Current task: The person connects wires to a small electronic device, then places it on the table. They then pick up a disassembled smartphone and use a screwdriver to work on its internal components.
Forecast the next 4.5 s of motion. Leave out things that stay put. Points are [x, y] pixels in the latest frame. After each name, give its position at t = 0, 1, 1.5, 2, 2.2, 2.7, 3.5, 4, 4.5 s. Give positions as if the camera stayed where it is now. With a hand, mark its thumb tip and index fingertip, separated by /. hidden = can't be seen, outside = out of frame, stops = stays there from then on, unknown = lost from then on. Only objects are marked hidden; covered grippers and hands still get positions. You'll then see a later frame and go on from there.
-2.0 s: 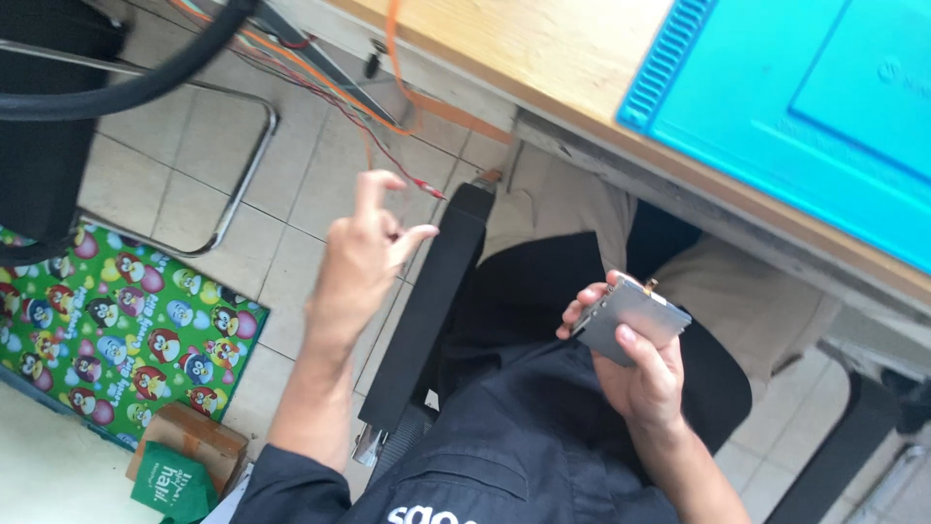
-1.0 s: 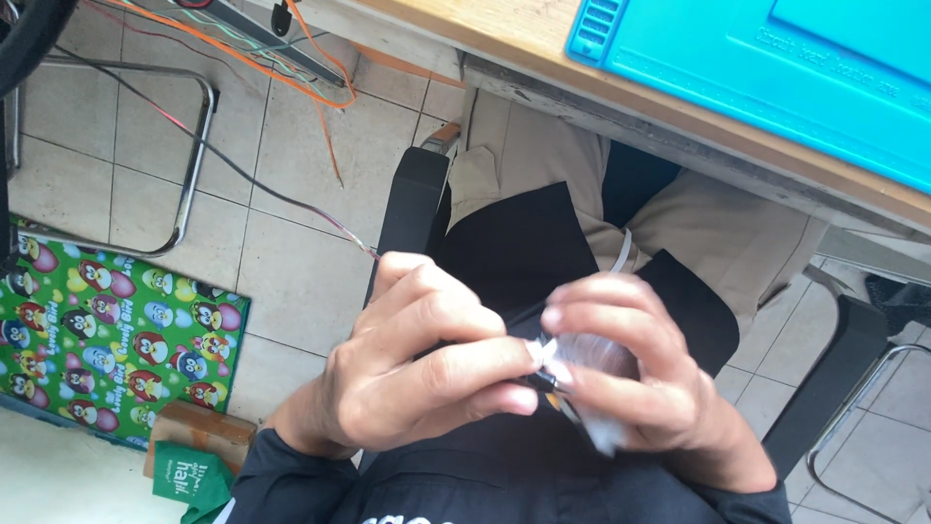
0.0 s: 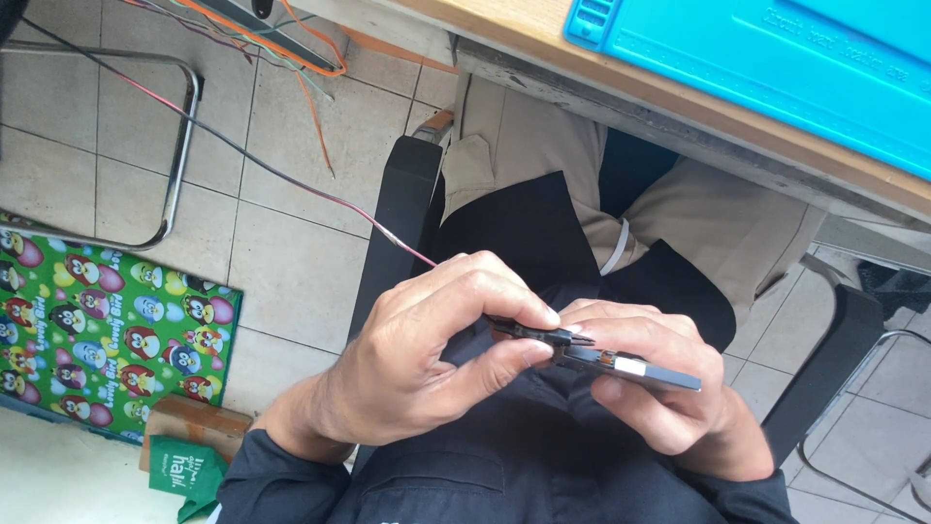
flat silver electronic device: [628, 370] [628, 380] [625, 384] [627, 383] [627, 383] [627, 381] [625, 383] [638, 403] [629, 393]
test lead with black alligator clip: [335, 201] [329, 201] [325, 207] [324, 209] [323, 209] [323, 208] [322, 207] [319, 216] [313, 217]
left hand: [546, 353]/[544, 319] [544, 365]/[546, 339] [546, 377]/[544, 349] [545, 373]/[545, 353] [545, 373]/[545, 353] [542, 370]/[543, 350] [541, 374]/[542, 346] [547, 402]/[555, 370] [534, 394]/[548, 366]
right hand: [602, 382]/[577, 342] [599, 394]/[571, 346] [591, 394]/[558, 357] [594, 395]/[560, 360] [596, 396]/[563, 357] [597, 396]/[563, 355] [593, 400]/[561, 356] [592, 409]/[587, 386] [594, 412]/[633, 342]

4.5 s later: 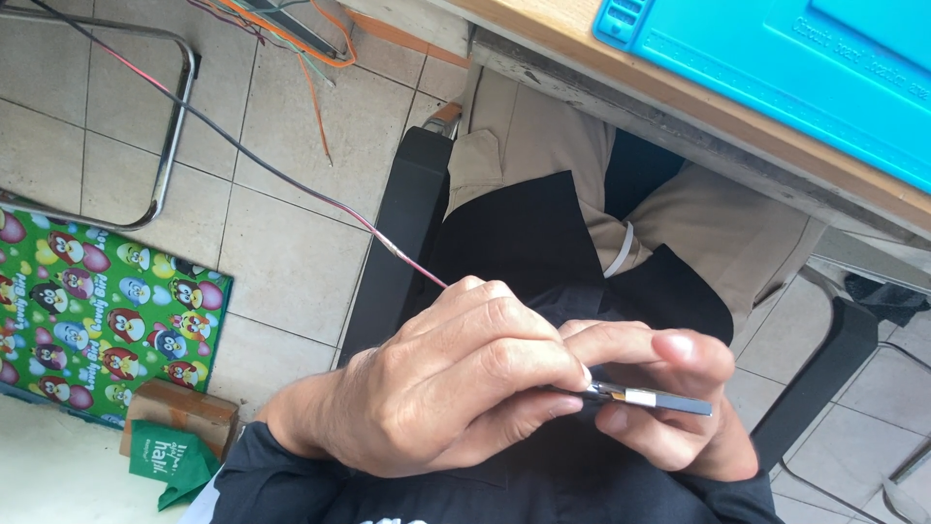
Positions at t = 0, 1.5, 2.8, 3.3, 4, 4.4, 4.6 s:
flat silver electronic device: [650, 400] [648, 393] [644, 380] stops
left hand: [562, 399]/[575, 371] [565, 394]/[570, 363] [567, 368]/[559, 344] [561, 372]/[560, 347] [559, 371]/[566, 342] stops
right hand: [609, 417]/[663, 349] [596, 392]/[568, 364] [595, 376]/[584, 351] [593, 377]/[583, 346] [591, 380]/[582, 351] stops

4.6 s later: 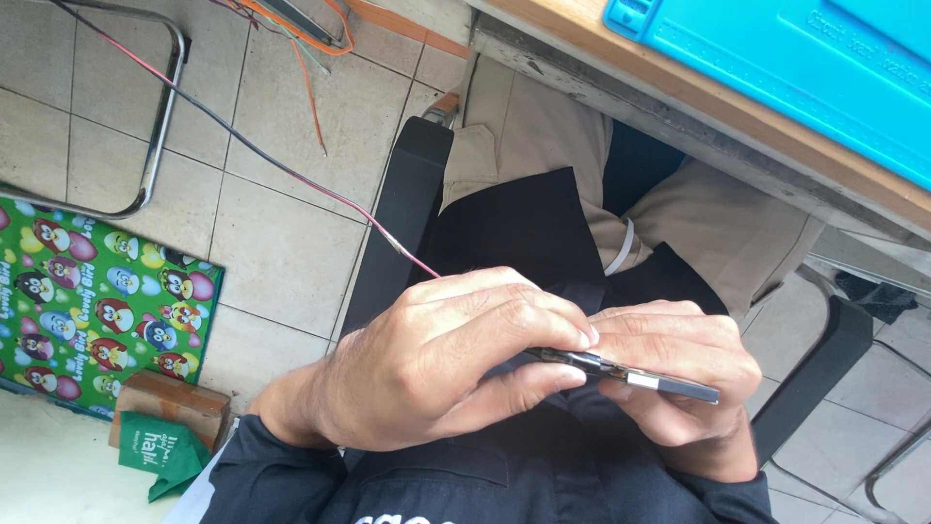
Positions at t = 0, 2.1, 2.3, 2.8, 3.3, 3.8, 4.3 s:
flat silver electronic device: [650, 383] [619, 375] [627, 365] [642, 325] [631, 333] [627, 332] [639, 350]
test lead with black alligator clip: [337, 196] [410, 213] [414, 198] [404, 165] [477, 248] [556, 294] [306, 130]
test lead with red alligator clip: hidden outside outside [224, 151] [143, 153] [272, 99] [306, 130]
left hand: [569, 377]/[580, 339] outside [214, 54]/[200, 56] [224, 204]/[247, 196] [390, 287]/[418, 236] [542, 232]/[661, 206] [580, 294]/[594, 315]
right hand: [595, 381]/[584, 353] [582, 379]/[562, 354] [595, 373]/[572, 349] [626, 342]/[590, 284] [614, 349]/[584, 279] [617, 347]/[579, 281] [624, 368]/[602, 300]

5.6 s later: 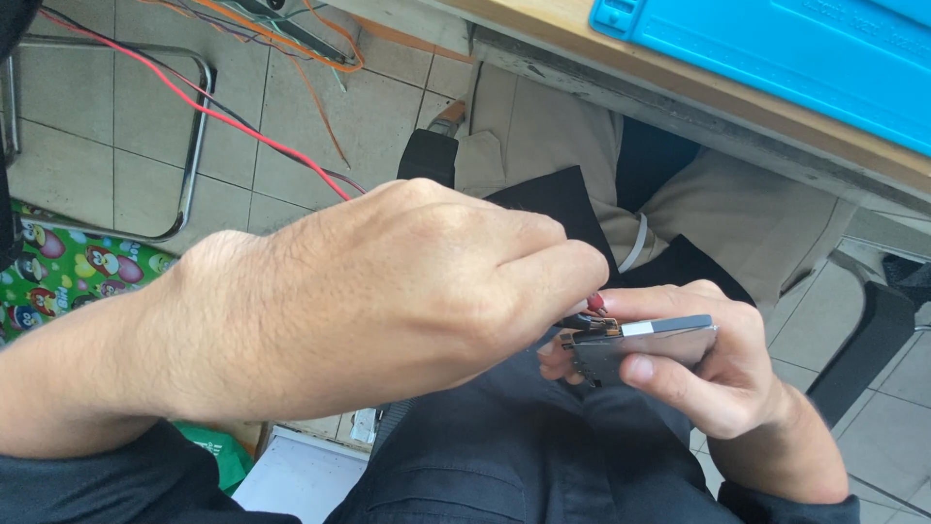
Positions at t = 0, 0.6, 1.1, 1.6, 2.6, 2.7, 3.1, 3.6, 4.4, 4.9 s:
flat silver electronic device: [643, 346] [648, 349] [643, 337] [626, 346] [618, 360] stops
test lead with black alligator clip: [240, 119] [288, 149] [216, 120] [325, 168] [267, 133] [271, 137] [280, 141] stops
test lead with red alligator clip: [284, 148] [295, 147] [291, 166] [309, 168] [302, 154] [302, 153] [300, 148] [306, 144] stops
left hand: [509, 276]/[519, 303] [575, 333]/[542, 302] [554, 319]/[536, 312] [551, 287]/[550, 271] [519, 289]/[512, 297] [532, 285]/[507, 300] [530, 275]/[486, 307] [541, 275]/[486, 307] [520, 257]/[496, 300] [520, 257]/[496, 301]
right hand: [631, 366]/[596, 302] [632, 369]/[593, 305] [626, 364]/[615, 289] [604, 355]/[574, 325] [627, 394]/[589, 309] [623, 397]/[583, 307] [618, 400]/[586, 302] [618, 403]/[583, 301] [623, 405]/[581, 302] [627, 406]/[583, 306]

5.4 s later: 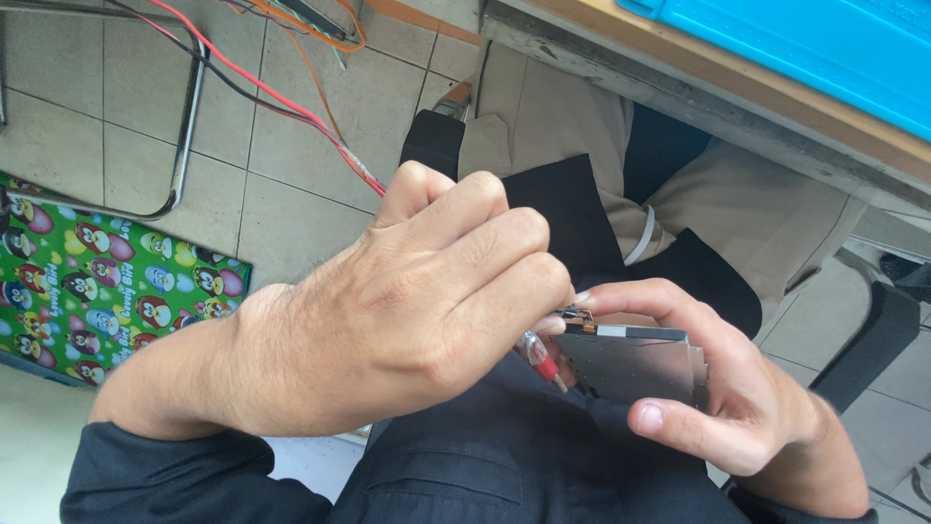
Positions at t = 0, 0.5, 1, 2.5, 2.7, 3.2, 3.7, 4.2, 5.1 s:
flat silver electronic device: [626, 362] [619, 358] [585, 343] [579, 301] [578, 308] [580, 325] [583, 337] [588, 344] [591, 351]
test lead with black alligator clip: [288, 114] [296, 130] [288, 148] [373, 159] [375, 168] [366, 183] [363, 189] stops
test lead with red alligator clip: [313, 118] [303, 118] [316, 119] [287, 195] [293, 188] [290, 191] [296, 198] stops
left hand: [541, 253]/[507, 302] [514, 241]/[500, 302] [518, 236]/[561, 200] [484, 321]/[494, 292] [487, 312]/[483, 291] [490, 331]/[491, 310] [497, 347]/[490, 329] [500, 357]/[495, 337] [499, 360]/[499, 337]
right hand: [641, 410]/[596, 300] [637, 404]/[594, 294] [606, 377]/[547, 289] [566, 319]/[559, 277] [565, 325]/[564, 287] [570, 344]/[563, 308] [571, 357]/[560, 326] [574, 365]/[565, 334] [577, 371]/[567, 344]

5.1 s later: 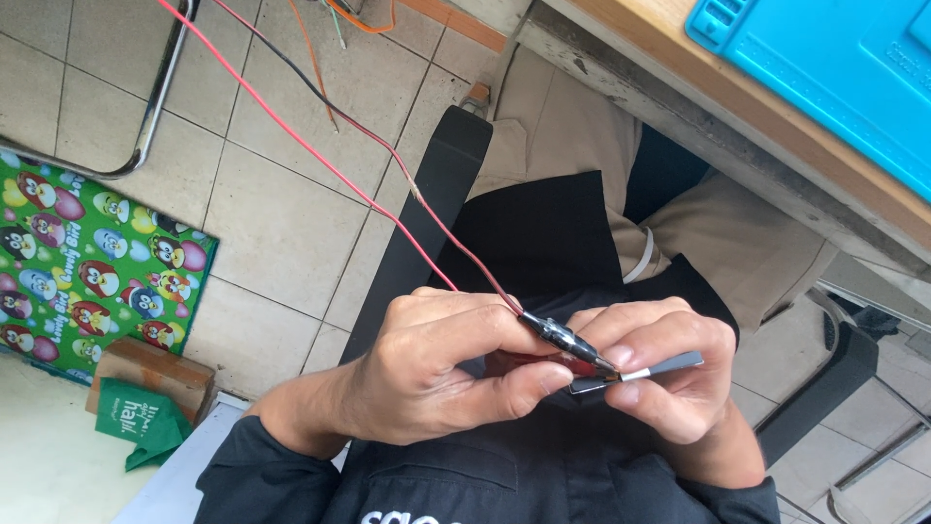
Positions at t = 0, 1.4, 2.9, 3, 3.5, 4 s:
flat silver electronic device: [637, 374] [610, 159] [683, 118] [686, 127] [670, 200] [669, 222]
test lead with black alligator clip: [412, 186] [245, 121] [246, 113] [244, 108] [449, 243] [294, 146]
test lead with red alligator clip: [356, 189] [267, 122] [268, 104] [267, 121] [281, 128] [284, 128]
left hand: [560, 379]/[556, 354] [514, 211]/[502, 199] [432, 228]/[453, 196] [478, 224]/[491, 189] [484, 254]/[490, 211] [497, 275]/[500, 231]
right hand: [618, 393]/[614, 365] [575, 233]/[564, 149] [607, 191]/[609, 139] [598, 198]/[607, 140] [571, 243]/[568, 196] [586, 264]/[590, 210]

